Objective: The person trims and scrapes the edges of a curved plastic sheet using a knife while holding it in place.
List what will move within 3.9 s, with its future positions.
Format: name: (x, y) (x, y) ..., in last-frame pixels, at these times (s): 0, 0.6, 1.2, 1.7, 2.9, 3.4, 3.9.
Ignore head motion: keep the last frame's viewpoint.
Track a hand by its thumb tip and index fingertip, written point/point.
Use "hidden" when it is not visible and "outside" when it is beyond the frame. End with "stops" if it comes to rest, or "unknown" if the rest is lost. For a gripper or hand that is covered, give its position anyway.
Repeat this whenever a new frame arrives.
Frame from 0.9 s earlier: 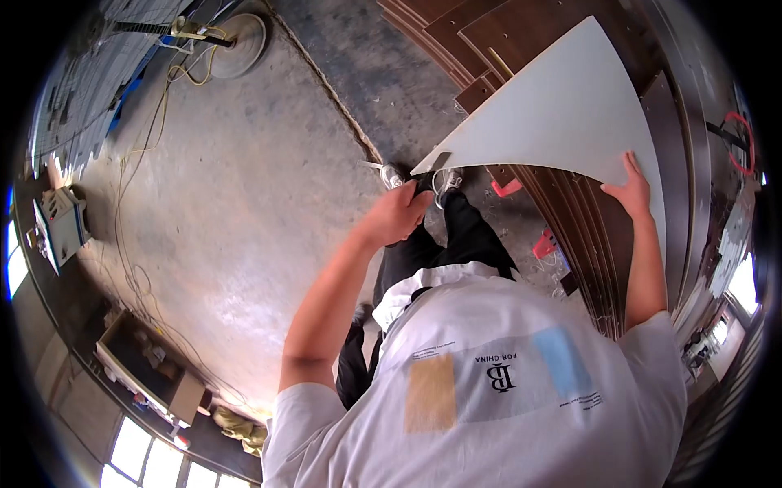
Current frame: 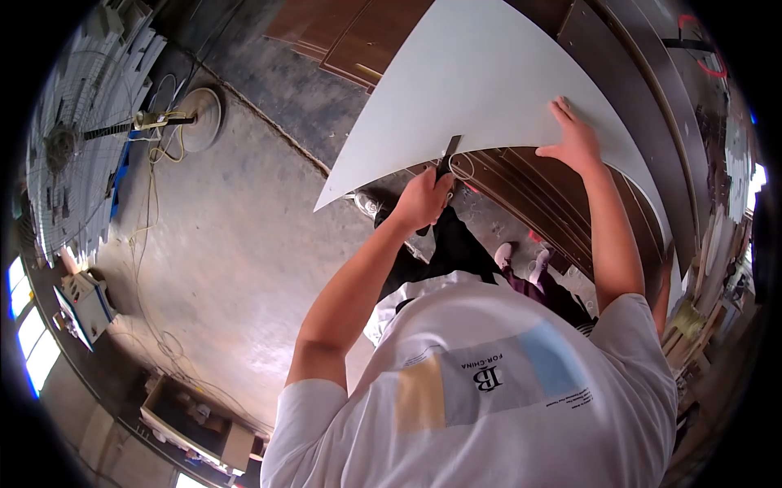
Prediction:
black-handled knife: (445, 162) (447, 165) (446, 197) (477, 189) (520, 208) (550, 208) (584, 208)
left hand: (452, 177)/(443, 192) (452, 177)/(450, 189) (452, 211)/(442, 226) (483, 204)/(474, 218) (525, 222)/(515, 235) (555, 220)/(543, 231) (587, 219)/(574, 228)
right hand: (546, 151)/(554, 102) (615, 145)/(632, 134) (607, 158)/(625, 144) (607, 158)/(625, 144) (630, 192)/(639, 188) (633, 197)/(638, 198) (634, 198)/(638, 200)

